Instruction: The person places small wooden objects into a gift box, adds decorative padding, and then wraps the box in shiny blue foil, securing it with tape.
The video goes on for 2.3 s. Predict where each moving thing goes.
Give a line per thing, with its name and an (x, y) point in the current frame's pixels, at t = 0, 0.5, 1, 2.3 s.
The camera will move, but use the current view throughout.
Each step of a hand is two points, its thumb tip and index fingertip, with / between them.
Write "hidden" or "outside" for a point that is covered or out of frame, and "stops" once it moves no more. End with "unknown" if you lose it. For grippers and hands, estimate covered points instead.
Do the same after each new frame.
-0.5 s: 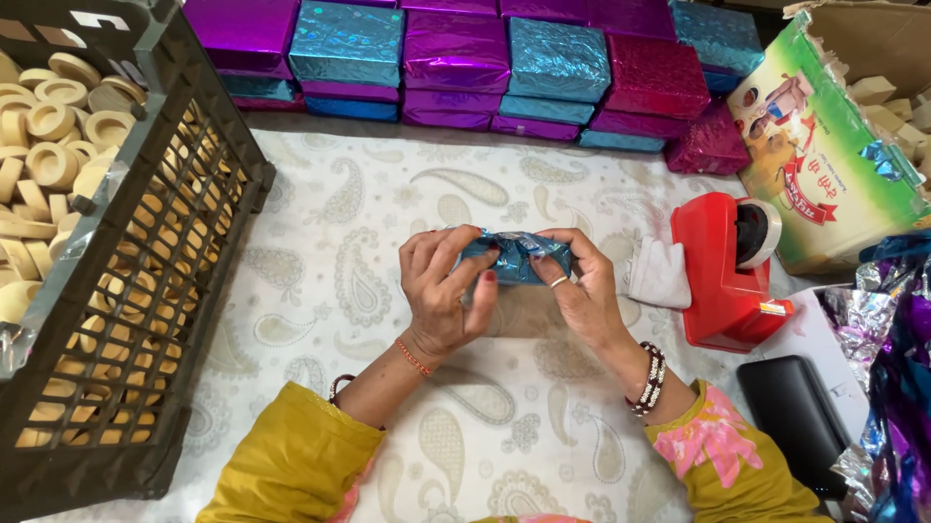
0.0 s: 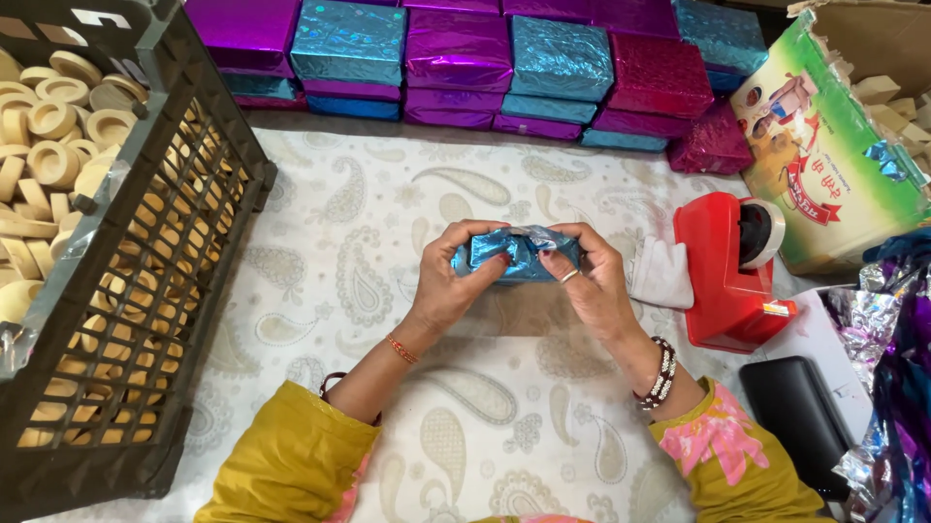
left hand: (504, 262)/(505, 233) (501, 268)/(516, 257) (500, 264)/(514, 254) (506, 260)/(502, 251)
right hand: (545, 253)/(543, 238) (560, 267)/(552, 260) (553, 275)/(552, 259) (550, 258)/(558, 256)

